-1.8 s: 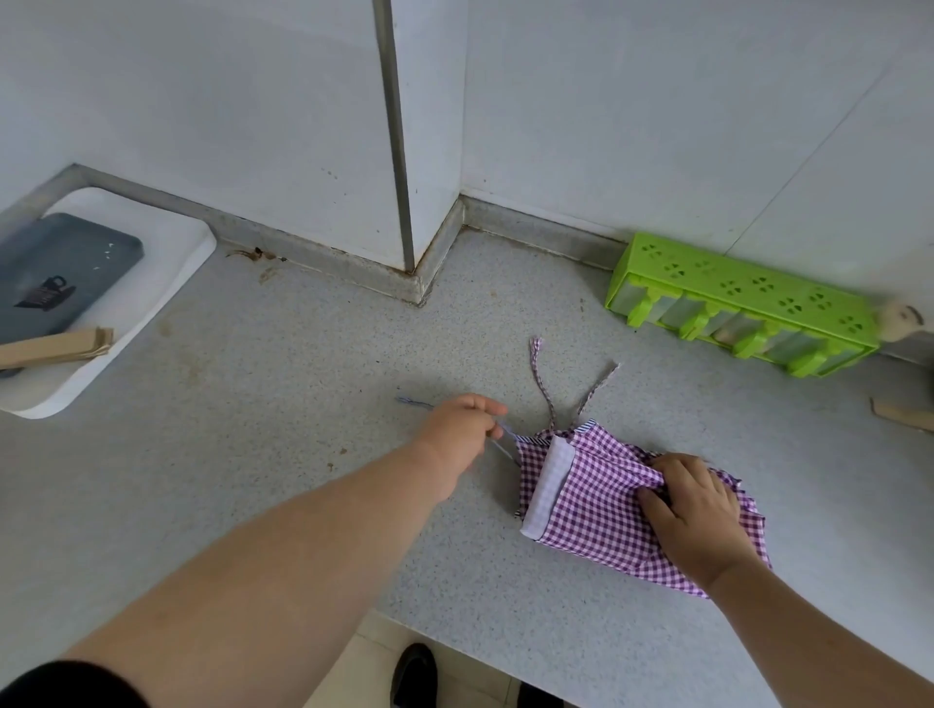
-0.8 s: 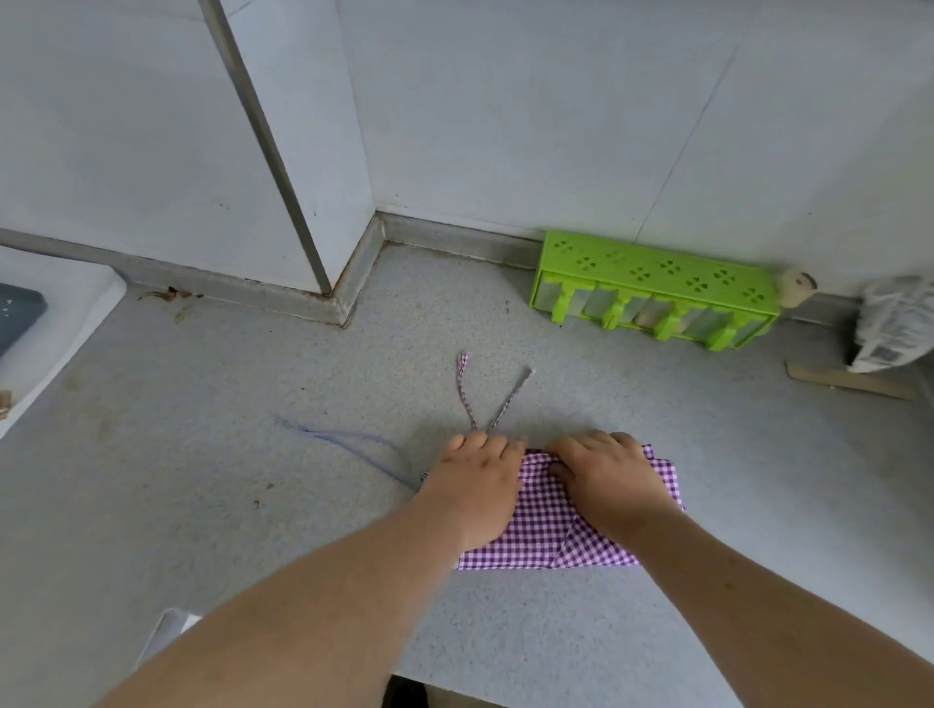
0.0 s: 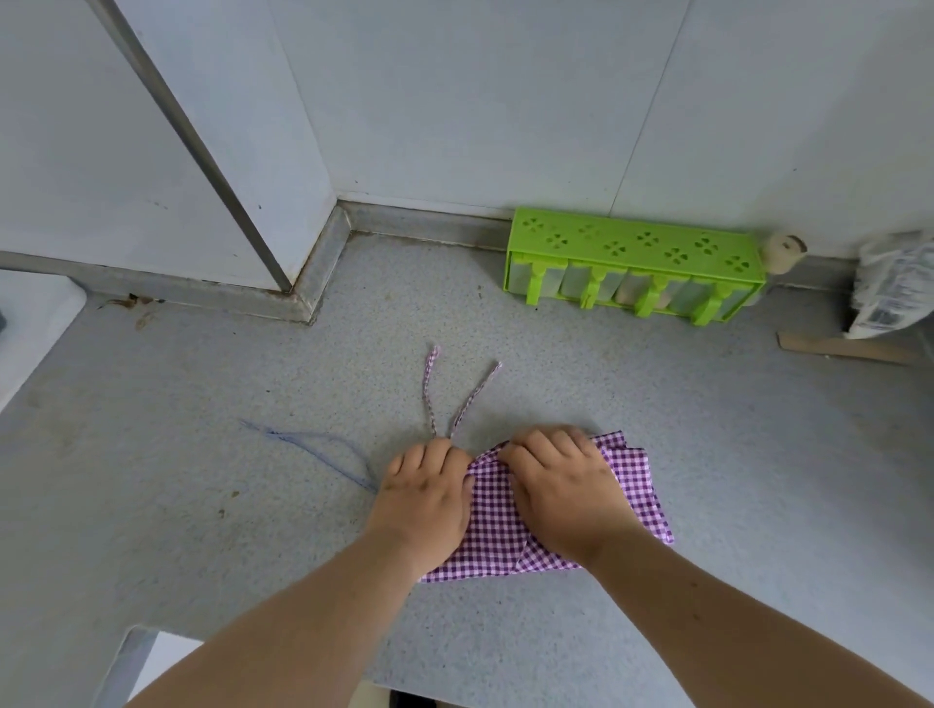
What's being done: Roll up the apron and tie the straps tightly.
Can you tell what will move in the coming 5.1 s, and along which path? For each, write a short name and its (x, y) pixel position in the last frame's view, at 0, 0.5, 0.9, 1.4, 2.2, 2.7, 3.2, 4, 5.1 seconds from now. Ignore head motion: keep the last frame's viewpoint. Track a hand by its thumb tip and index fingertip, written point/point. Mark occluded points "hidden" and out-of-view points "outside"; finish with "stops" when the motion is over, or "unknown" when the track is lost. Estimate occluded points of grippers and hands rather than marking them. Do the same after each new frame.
purple checkered apron: (504, 518) (509, 513) (510, 520) (523, 510) (555, 494) (520, 539) (549, 544) (541, 586) (545, 586)
left hand: (469, 474)/(464, 465) (444, 482)/(452, 469) (443, 478)/(451, 470) (440, 477)/(448, 473) (432, 459)/(438, 461) (414, 439)/(455, 459) (422, 453)/(444, 446) (587, 509)/(577, 478) (604, 481)/(600, 507)
right hand: (519, 475)/(511, 457) (543, 478)/(536, 441) (468, 435)/(457, 422) (520, 423)/(501, 423) (471, 544)/(492, 503) (495, 453)/(503, 489) (584, 454)/(566, 444) (593, 495)/(591, 498) (644, 504)/(659, 523)

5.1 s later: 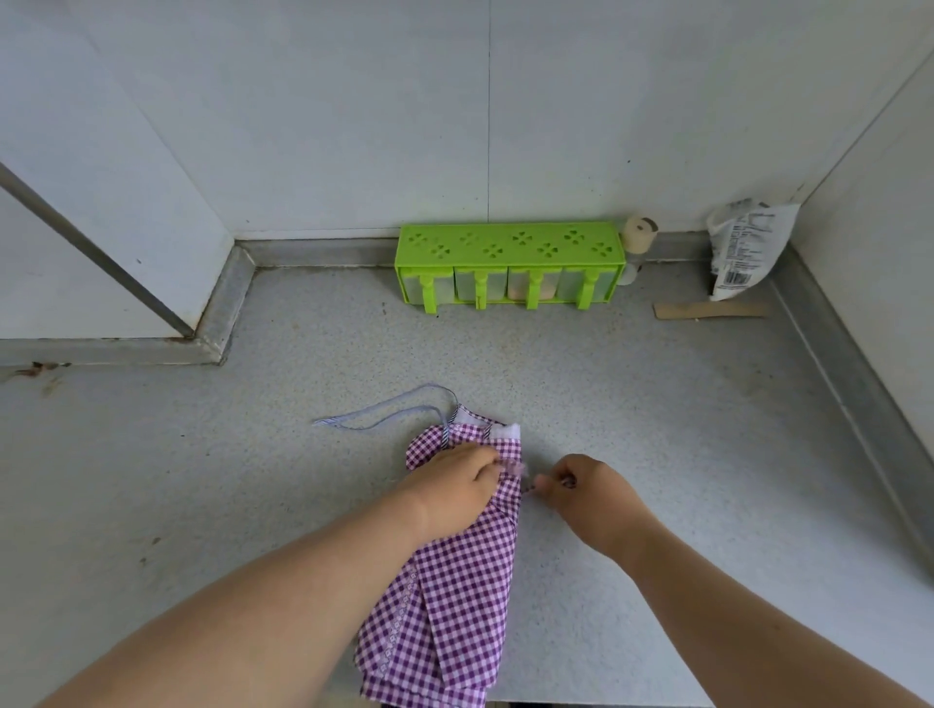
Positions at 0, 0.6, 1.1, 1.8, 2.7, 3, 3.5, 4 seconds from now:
purple checkered apron: (452, 569) (453, 567) (460, 568) (457, 562) (444, 567) (444, 566) (434, 569) (433, 571)
left hand: (497, 464)/(498, 488) (496, 490)/(501, 504) (516, 493)/(512, 512) (510, 478)/(503, 485) (502, 475)/(495, 476) (497, 467)/(490, 469) (495, 476)/(490, 483) (490, 475)/(489, 482)
right hand: (535, 479)/(551, 493) (525, 493)/(539, 498) (510, 476)/(510, 478) (510, 497)/(513, 483) (504, 494)/(490, 479) (501, 487)/(503, 458) (481, 504)/(489, 478) (481, 512)/(490, 492)

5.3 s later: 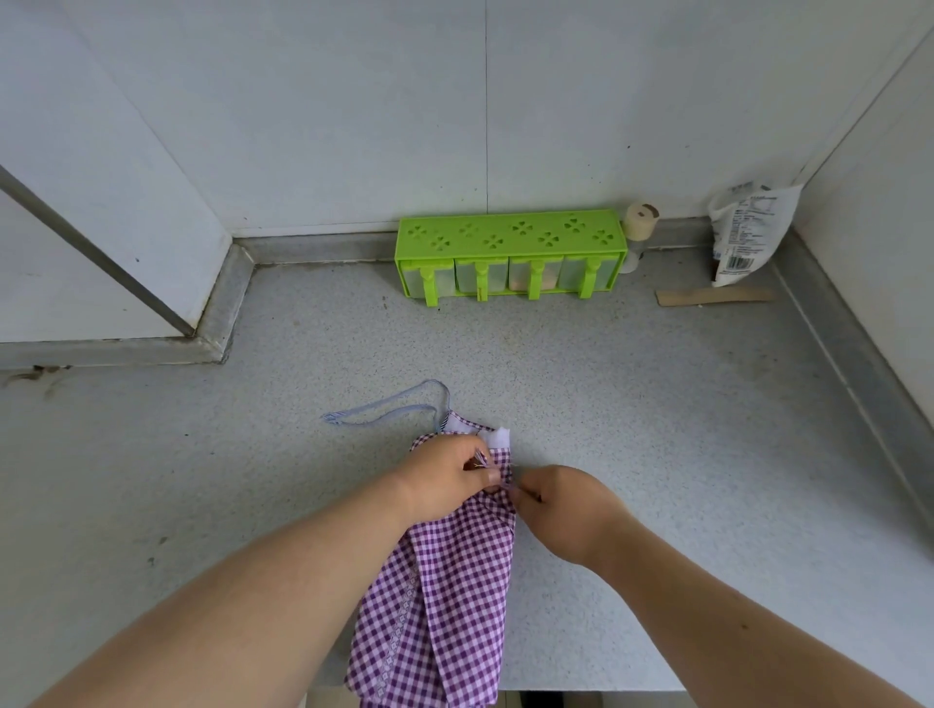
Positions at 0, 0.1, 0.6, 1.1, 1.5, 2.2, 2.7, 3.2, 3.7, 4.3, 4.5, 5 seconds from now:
purple checkered apron: (445, 563) (450, 564) (462, 571) (468, 572) (473, 568) (471, 573) (467, 568) (470, 561) (469, 564) (470, 563) (467, 565) (483, 595)
left hand: (497, 469)/(492, 474) (491, 466)/(486, 473) (491, 467)/(484, 472) (494, 471)/(498, 465) (493, 465)/(497, 460) (495, 469)/(493, 456) (494, 471)/(509, 467) (495, 468)/(509, 476) (493, 457)/(497, 467) (438, 415)/(443, 421) (399, 423)/(416, 437) (414, 419)/(409, 440)
right hand: (515, 487)/(533, 518) (524, 496)/(545, 527) (508, 499)/(521, 502) (522, 470)/(507, 491) (511, 462)/(505, 465) (509, 465)/(494, 467) (508, 489)/(510, 485) (513, 494)/(520, 491) (510, 495)/(516, 495) (507, 465)/(508, 458) (456, 467)/(464, 443) (412, 441)/(417, 441)

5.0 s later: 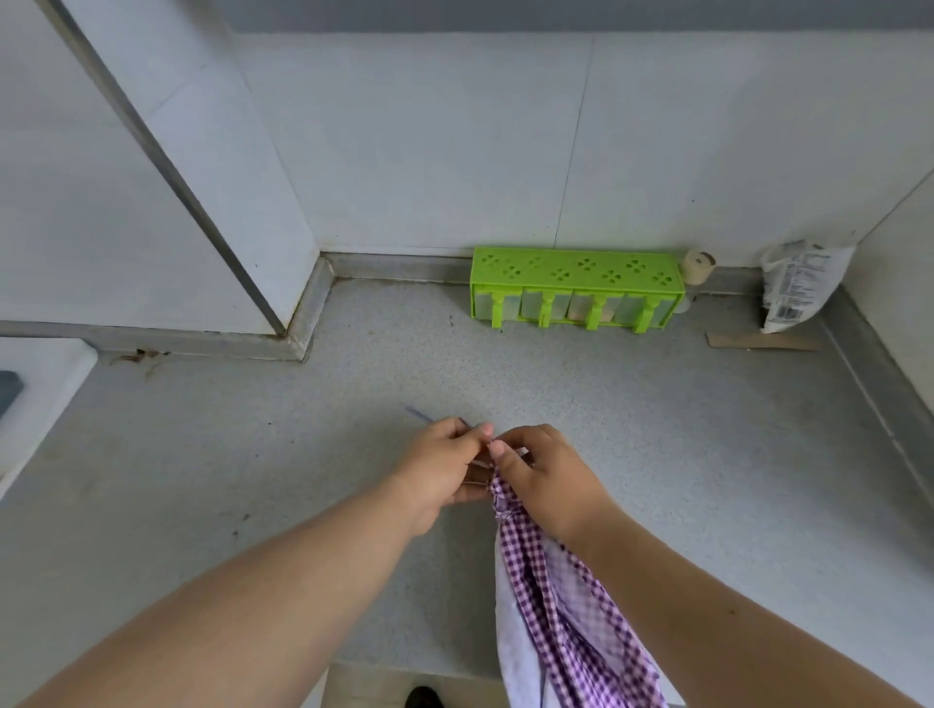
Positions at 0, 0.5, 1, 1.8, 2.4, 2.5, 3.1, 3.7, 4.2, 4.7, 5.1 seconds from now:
purple checkered apron: (552, 591) (535, 589) (537, 588) (515, 623) (444, 615) (445, 611) (482, 552) (476, 560) (472, 580) (483, 587) (482, 587)
left hand: (489, 425)/(485, 444) (433, 461)/(444, 460) (470, 464)/(478, 480) (407, 425)/(433, 416) (415, 352)/(418, 357) (405, 338)/(423, 346) (436, 303)/(427, 308) (435, 364)/(435, 380) (431, 372)/(436, 398) (431, 382)/(434, 409) (405, 398)/(431, 387)
right hand: (494, 443)/(493, 445) (497, 449)/(487, 461) (493, 447)/(480, 465) (514, 411)/(494, 420) (450, 375)/(429, 370) (428, 392)/(409, 371) (453, 335)/(447, 351) (449, 354)/(443, 361) (450, 393)/(458, 345) (428, 392)/(452, 405) (472, 360)/(461, 402)

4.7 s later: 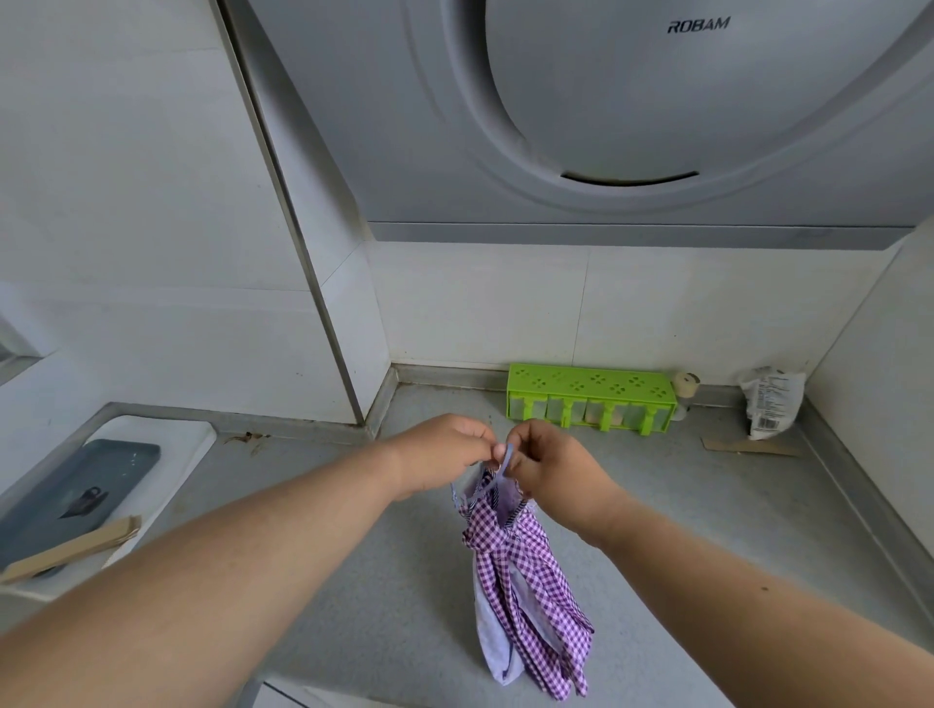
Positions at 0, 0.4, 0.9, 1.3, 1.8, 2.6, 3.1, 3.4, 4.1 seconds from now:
purple checkered apron: (525, 581) (524, 585) (528, 591) (531, 593) (531, 595) (525, 598) (517, 601) (517, 604) (510, 606)
left hand: (493, 448)/(496, 463) (476, 459)/(491, 453) (464, 460)/(495, 460) (478, 459)/(492, 458) (486, 472)/(498, 460) (474, 456)/(480, 466) (464, 457)/(478, 469) (459, 468)/(471, 472) (453, 475)/(452, 480)
right hand: (492, 453)/(506, 462) (520, 434)/(512, 460) (532, 439)/(531, 465) (526, 441)/(522, 463) (501, 442)/(507, 455) (475, 468)/(469, 465) (472, 459)/(471, 470) (468, 458)/(465, 468) (465, 462)/(463, 472)

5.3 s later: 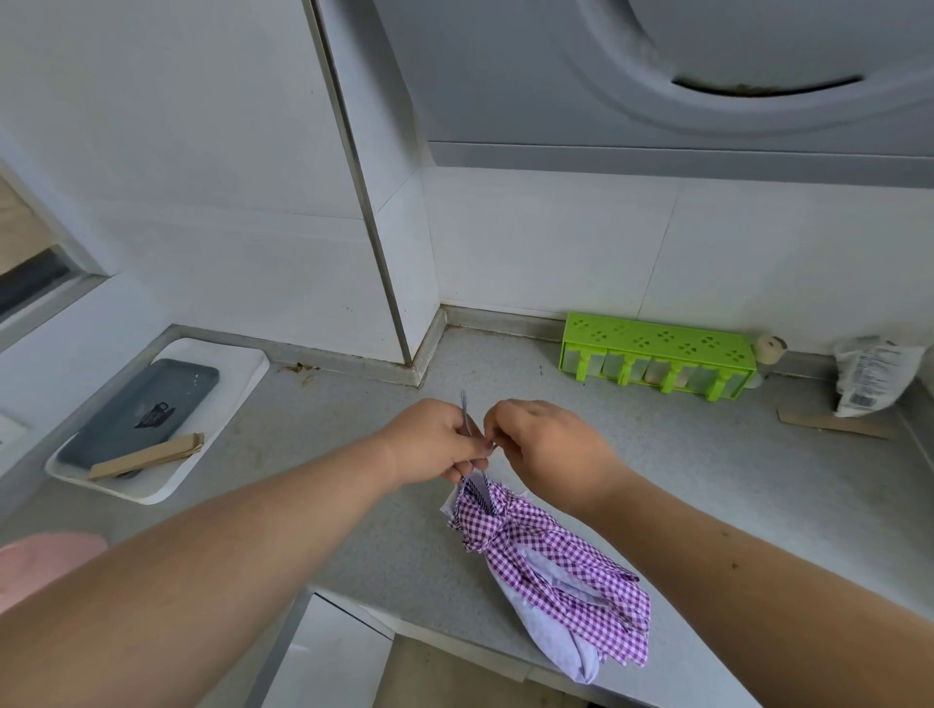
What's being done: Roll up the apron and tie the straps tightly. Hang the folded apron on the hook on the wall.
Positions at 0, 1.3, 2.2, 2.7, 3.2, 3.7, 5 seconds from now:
purple checkered apron: (553, 572) (539, 570) (528, 570) (470, 501) (429, 438) (349, 359) outside
left hand: (489, 444)/(484, 449) (416, 418)/(416, 435) (412, 398)/(420, 412) (439, 400)/(449, 408) (386, 303)/(413, 306) (335, 204)/(366, 203) outside
right hand: (508, 436)/(492, 437) (470, 454)/(478, 457) (466, 473)/(453, 467) (453, 395)/(454, 407) (434, 264)/(415, 283) (290, 168)/(299, 159) outside

